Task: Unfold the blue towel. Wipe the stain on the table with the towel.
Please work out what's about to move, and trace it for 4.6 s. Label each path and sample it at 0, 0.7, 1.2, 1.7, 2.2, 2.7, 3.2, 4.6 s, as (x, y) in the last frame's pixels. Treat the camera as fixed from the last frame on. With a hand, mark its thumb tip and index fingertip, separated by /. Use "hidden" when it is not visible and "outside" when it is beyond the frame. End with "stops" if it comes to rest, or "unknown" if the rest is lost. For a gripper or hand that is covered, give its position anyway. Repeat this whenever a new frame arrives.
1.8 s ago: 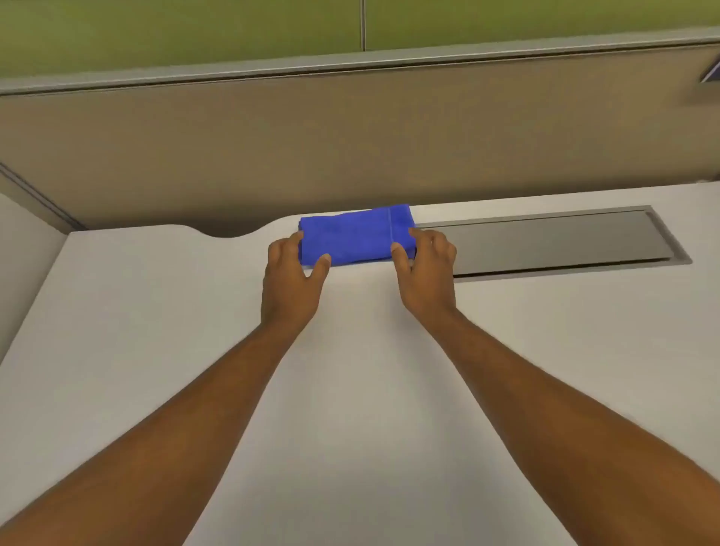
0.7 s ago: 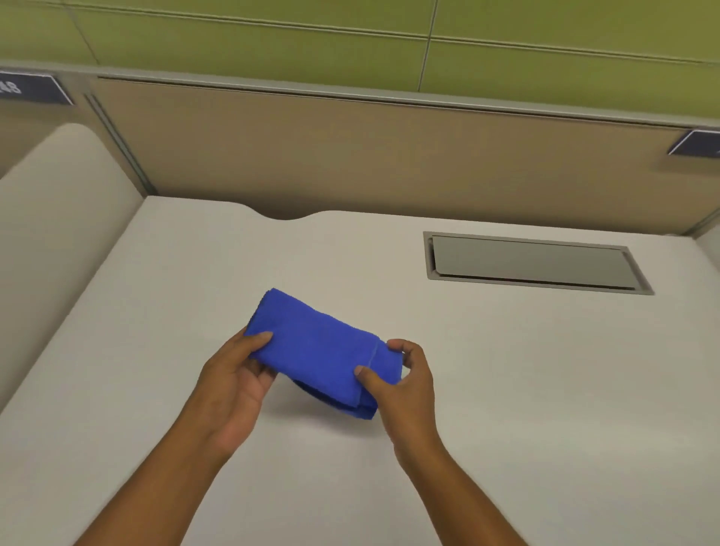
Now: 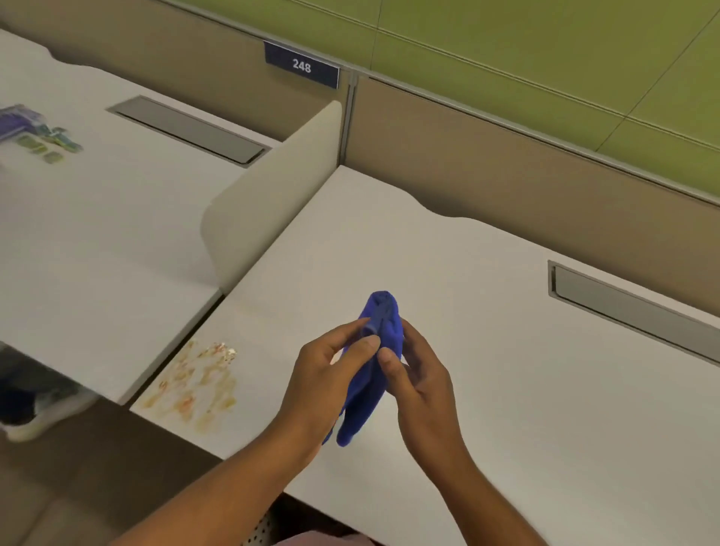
blue towel: (371, 366) (313, 369) (297, 300) (277, 305) (271, 359) (265, 388) (245, 376) (255, 339)
left hand: (371, 335)/(386, 322) (254, 319)/(271, 313) (245, 270)/(262, 265) (228, 328)/(247, 322) (219, 417)/(229, 402) (246, 498)/(214, 479) (266, 450)/(229, 467) (362, 494)/(347, 443)
right hand: (386, 346)/(385, 314) (376, 308)/(353, 316) (364, 284)/(352, 280) (339, 330)/(334, 322) (336, 398)/(321, 390) (293, 416)/(284, 394) (195, 403)/(193, 354) (220, 354)/(202, 332)

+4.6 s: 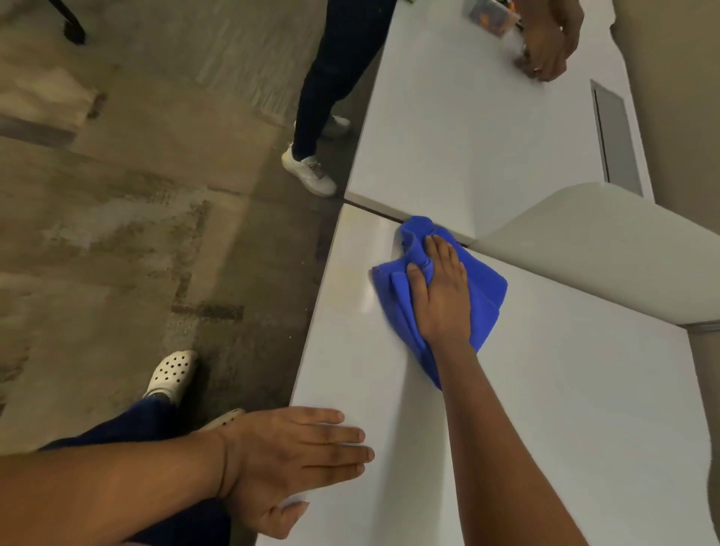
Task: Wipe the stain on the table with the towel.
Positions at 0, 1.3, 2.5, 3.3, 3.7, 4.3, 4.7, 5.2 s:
blue towel: (439, 295) (351, 327) (360, 252) (357, 253) (370, 273) (382, 320) (356, 372) (363, 238)
left hand: (304, 491)/(356, 450) (337, 416)/(285, 363) (335, 422)/(287, 360) (340, 458)/(272, 382) (334, 542)/(358, 467) outside/(361, 508) outside/(357, 533) outside/(351, 538)
right hand: (414, 264)/(429, 238) (314, 308)/(339, 267) (321, 226)/(337, 200) (321, 235)/(336, 204) (337, 243)/(371, 220) (350, 313)/(361, 271) (309, 364)/(353, 309) (331, 213)/(344, 215)

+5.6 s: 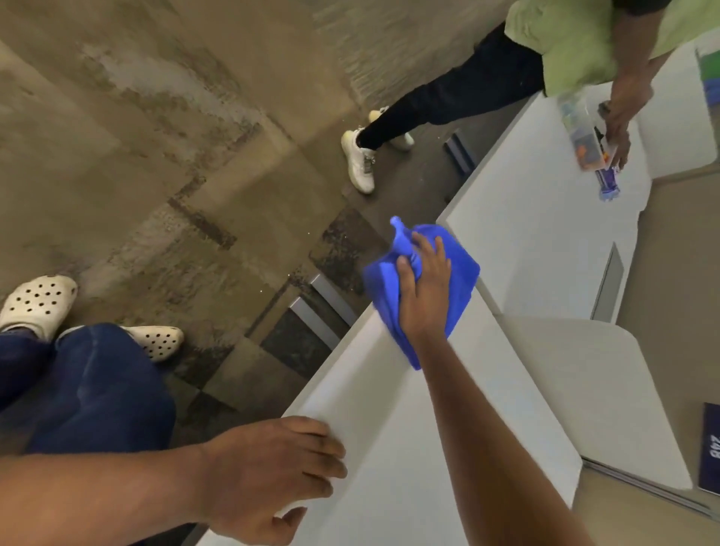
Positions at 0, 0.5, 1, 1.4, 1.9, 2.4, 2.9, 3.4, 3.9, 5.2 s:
blue towel: (422, 287) (397, 300) (367, 317) (414, 273) (401, 299) (376, 312) (416, 267) (433, 260) (403, 298) (426, 276)
left hand: (321, 508)/(345, 493) (300, 511)/(310, 512) (304, 519)/(322, 507) (309, 514)/(329, 504) (308, 457)/(345, 430) (306, 445)/(348, 426) (308, 451)/(347, 431) (308, 449)/(344, 429) (301, 447)/(344, 427) (301, 494)/(336, 470)
right hand: (407, 257)/(411, 241) (367, 303)/(379, 289) (350, 293)/(364, 313) (397, 261)/(405, 248) (380, 294)/(387, 279) (367, 296)/(371, 302) (407, 247)/(413, 246) (428, 233)/(430, 240) (381, 290)/(423, 267) (407, 261)/(444, 248)

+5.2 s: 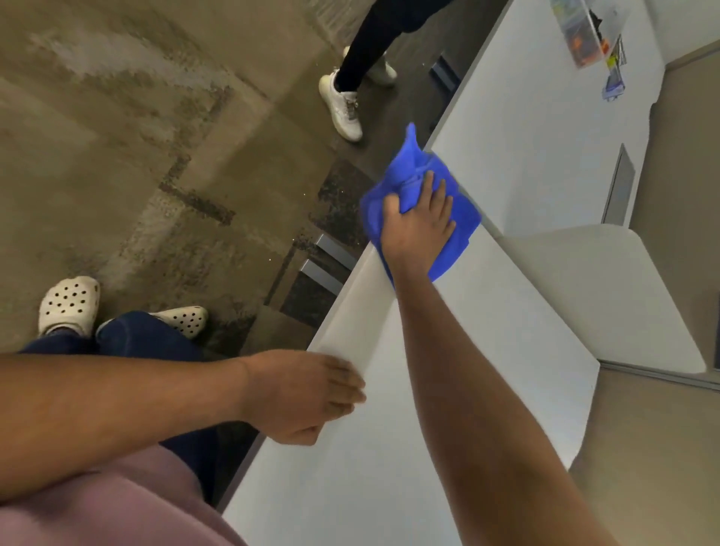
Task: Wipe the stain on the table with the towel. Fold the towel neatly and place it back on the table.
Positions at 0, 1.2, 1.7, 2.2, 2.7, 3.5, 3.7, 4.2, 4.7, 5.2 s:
blue towel: (419, 208) (409, 242) (408, 281) (402, 305) (396, 312) (454, 333) (466, 328) (671, 374) outside outside
left hand: (331, 418)/(360, 396) (312, 435)/(343, 416) (317, 437)/(340, 422) (330, 324)/(343, 312) (353, 310)/(364, 290) (523, 352)/(546, 356) (481, 325)/(498, 330) (694, 326)/(698, 334) outside outside
right hand: (396, 197)/(432, 176) (395, 230)/(423, 210) (392, 268)/(429, 257) (394, 351)/(389, 343) (363, 394)/(382, 367) (527, 378)/(533, 370) (561, 389)/(560, 378) outside outside outside

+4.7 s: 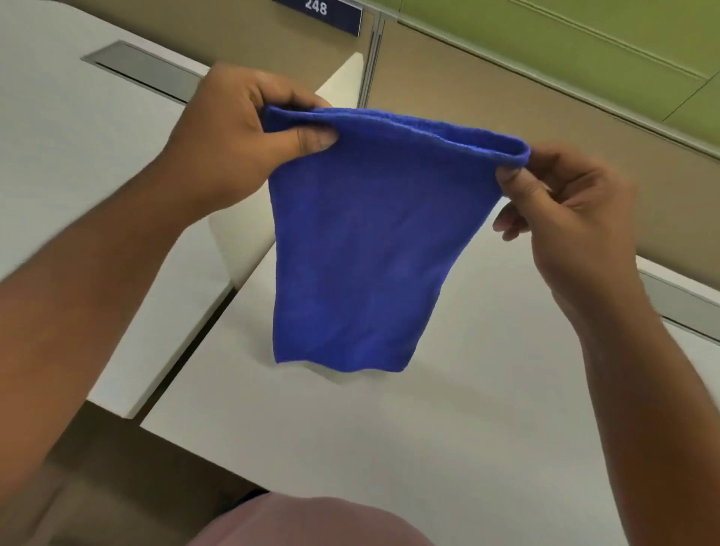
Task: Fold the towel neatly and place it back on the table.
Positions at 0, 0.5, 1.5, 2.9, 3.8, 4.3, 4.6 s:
blue towel: (371, 236) (373, 217) (345, 342) (349, 331) (320, 304) (320, 325) (349, 329)
left hand: (329, 127)/(334, 108) (318, 140)/(330, 125) (279, 367)/(288, 368) (303, 387)/(311, 372) (274, 344)/(288, 330) (298, 358)/(275, 309) (318, 335)/(293, 287)
right hand: (512, 163)/(500, 151) (543, 203)/(528, 195) (398, 395)/(388, 385) (409, 386)/(411, 367) (292, 345)/(297, 319) (327, 327)/(356, 309) (350, 334)/(349, 322)

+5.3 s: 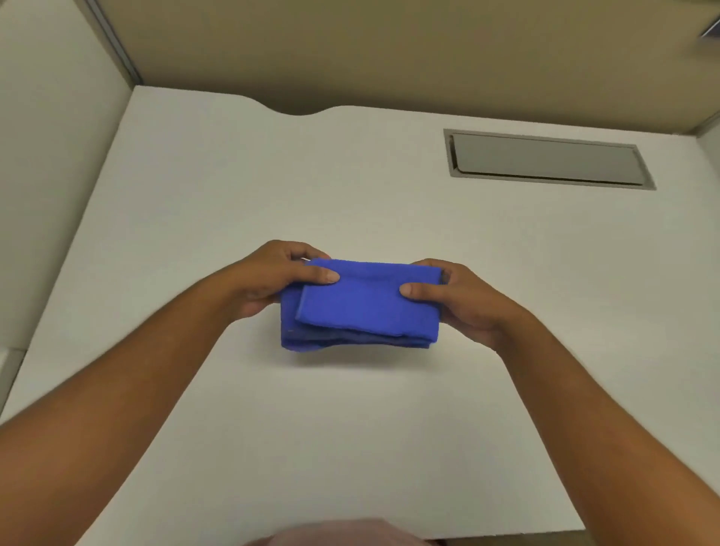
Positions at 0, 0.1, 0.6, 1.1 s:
blue towel: (361, 304) (390, 270) (418, 155) (407, 127)
left hand: (337, 280)/(333, 270) (357, 251)/(352, 235) (396, 127)/(375, 124) (401, 129)/(396, 133)
right hand: (403, 289)/(400, 279) (432, 253)/(432, 241) (453, 138)/(466, 134) (435, 126)/(436, 120)

